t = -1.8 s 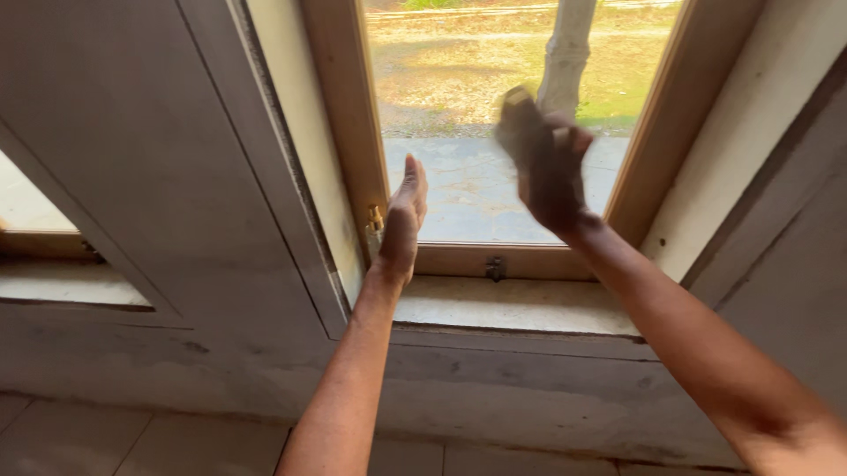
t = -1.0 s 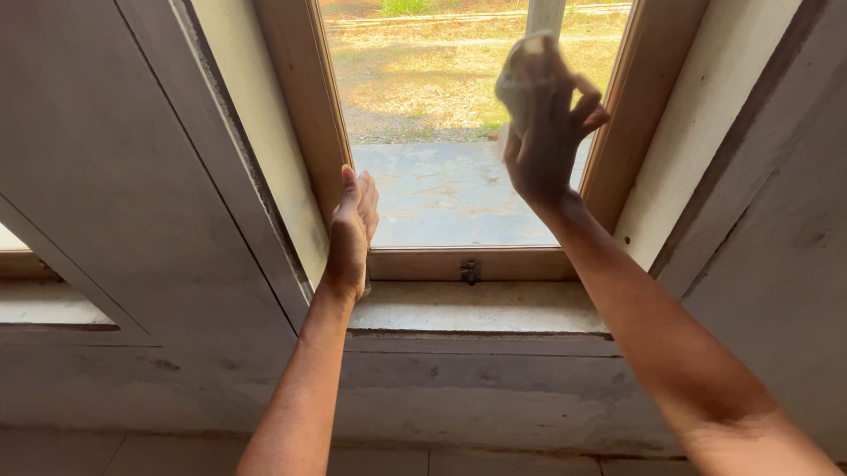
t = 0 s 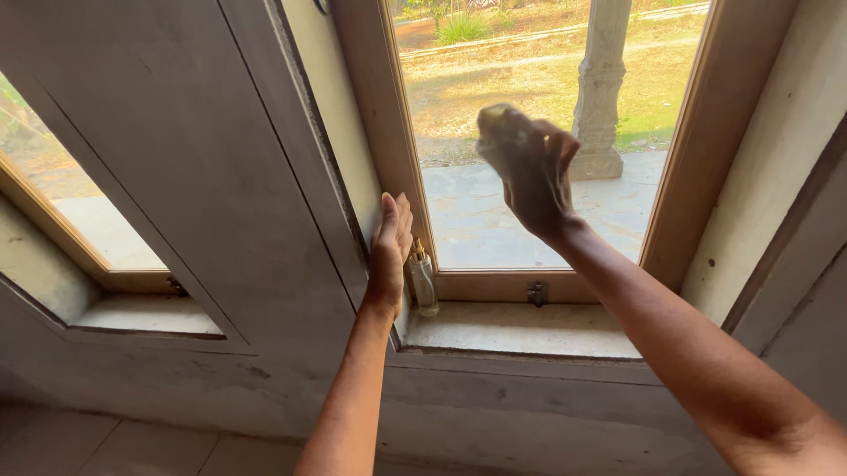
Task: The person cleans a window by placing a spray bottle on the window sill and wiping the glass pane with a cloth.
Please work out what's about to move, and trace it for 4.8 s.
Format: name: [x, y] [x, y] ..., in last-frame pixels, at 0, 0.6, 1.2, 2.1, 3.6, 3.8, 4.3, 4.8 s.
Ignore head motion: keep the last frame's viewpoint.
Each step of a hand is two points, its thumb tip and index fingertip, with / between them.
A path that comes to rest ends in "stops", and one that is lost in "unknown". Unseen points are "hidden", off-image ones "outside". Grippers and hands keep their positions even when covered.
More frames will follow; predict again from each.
crumpled beige cloth: [503, 134] [477, 149] [450, 209] [451, 249] [593, 210] [582, 226] [543, 249] [512, 247]
left hand: [385, 200]/[401, 196] [375, 192]/[386, 190] [380, 190]/[389, 187] [385, 198]/[390, 190] [509, 218]/[484, 204] [505, 215]/[482, 202] [501, 220]/[482, 203] [485, 222]/[472, 205]
right hand: [489, 156]/[475, 143] [472, 164]/[456, 150] [463, 203]/[439, 194] [473, 249]/[440, 248] [589, 233]/[573, 215] [586, 233]/[578, 221] [561, 248]/[547, 233] [519, 258]/[503, 245]

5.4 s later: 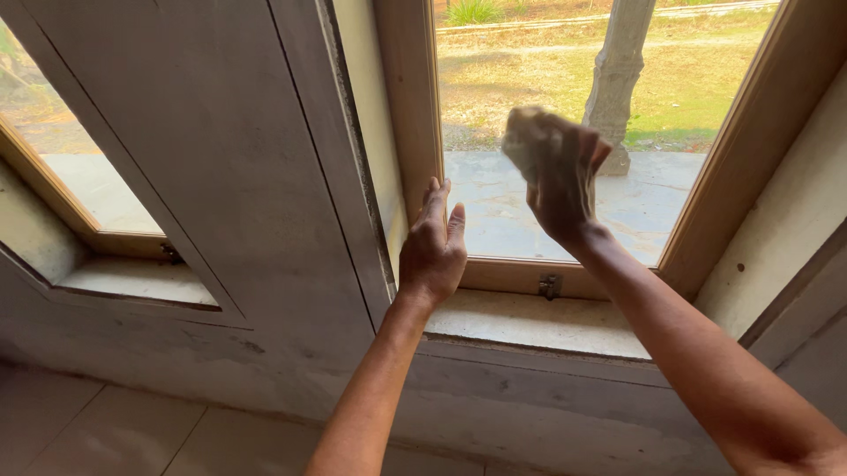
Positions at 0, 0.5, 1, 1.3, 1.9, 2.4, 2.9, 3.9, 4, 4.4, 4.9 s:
crumpled beige cloth: [529, 136] [499, 142] [469, 164] [530, 122] [489, 178] [502, 167] [524, 132] [488, 183] [483, 207] [537, 125] [502, 181]
left hand: [460, 206]/[443, 180] [446, 216]/[426, 166] [440, 207]/[417, 159] [447, 206]/[421, 154] [454, 198]/[422, 151] [447, 202]/[417, 156] [448, 201]/[419, 157] [440, 207]/[424, 156] [439, 209]/[422, 158] [438, 216]/[422, 157] [471, 212]/[453, 160]
right hand: [529, 166]/[503, 151] [496, 172]/[469, 146] [476, 175]/[457, 147] [513, 150]/[500, 120] [495, 187]/[477, 175] [490, 180]/[482, 166] [503, 151]/[498, 138] [497, 187]/[473, 179] [486, 217]/[468, 207] [533, 134]/[516, 129] [507, 201]/[504, 163]

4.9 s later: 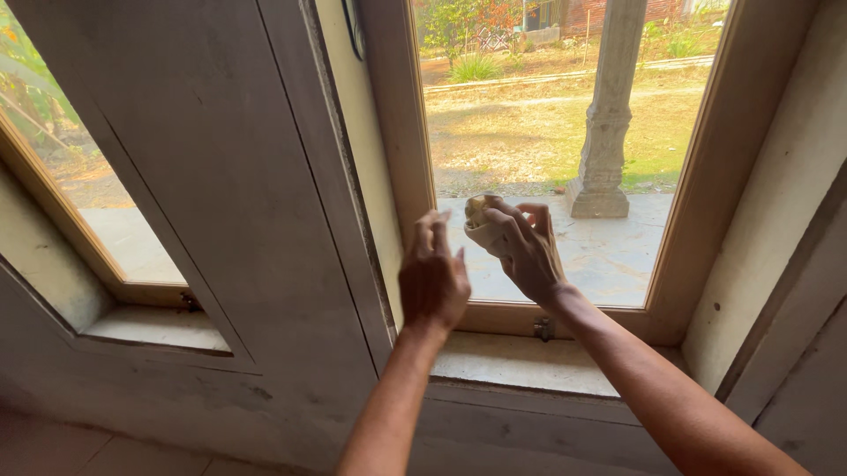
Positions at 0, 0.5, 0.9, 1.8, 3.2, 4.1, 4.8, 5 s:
crumpled beige cloth: [486, 223] [487, 223] [479, 217] [495, 198] [555, 200] [489, 184] [475, 143] [482, 108]
left hand: [458, 251]/[439, 207] [513, 243]/[484, 210] [499, 226]/[473, 200] [504, 213]/[500, 199] [540, 217]/[547, 211] [493, 203]/[494, 186] [474, 172]/[478, 151] [481, 159]/[485, 128]
right hand: [493, 240]/[486, 207] [505, 277]/[519, 234] [590, 204]/[602, 167] [481, 283]/[476, 269] [461, 265]/[435, 237] [498, 285]/[494, 269] [566, 176]/[585, 144] [572, 148]/[588, 127]

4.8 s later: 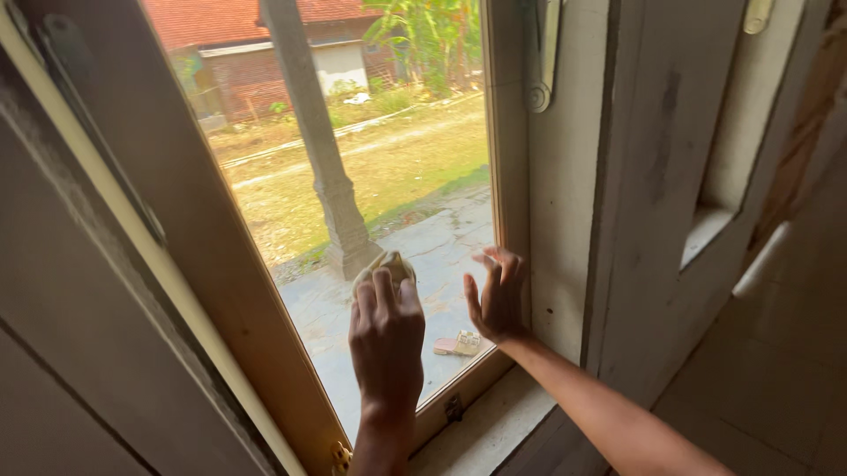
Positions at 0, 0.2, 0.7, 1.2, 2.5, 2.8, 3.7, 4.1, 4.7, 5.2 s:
crumpled beige cloth: [388, 275] [388, 241] [410, 268] [464, 193] [485, 197] [480, 239] [483, 241] [504, 223] [507, 242] [510, 203]
left hand: [394, 304]/[395, 285] [399, 292]/[400, 264] [413, 304]/[414, 279] [456, 228]/[464, 205] [481, 235]/[485, 215] [475, 256]/[483, 238] [483, 268]/[503, 247] [475, 247]/[521, 211] [496, 275]/[526, 241] [499, 249]/[514, 219]
right hand: [463, 276]/[475, 248] [464, 251]/[474, 233] [506, 296]/[514, 277] [532, 273]/[543, 281] [528, 280]/[545, 284] [533, 278]/[548, 285] [542, 284]/[546, 288] [542, 281]/[549, 287] [539, 279]/[545, 275] [542, 277]/[546, 273]

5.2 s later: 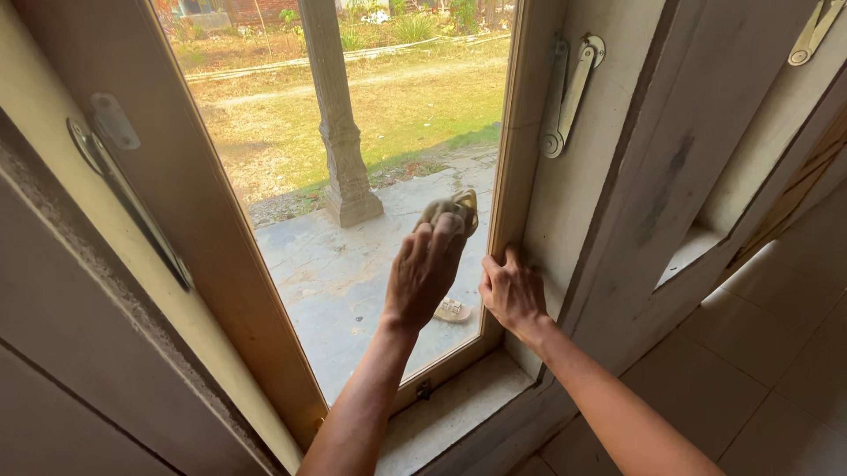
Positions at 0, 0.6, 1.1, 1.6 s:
crumpled beige cloth: [451, 216] [457, 275] [449, 294] [447, 278]
left hand: [446, 259]/[457, 232] [445, 298]/[459, 280] [445, 318]/[451, 306] [446, 308]/[448, 297]
right hand: [486, 275]/[489, 271] [492, 292]/[495, 292] [496, 293]/[495, 296] [526, 306]/[503, 287]

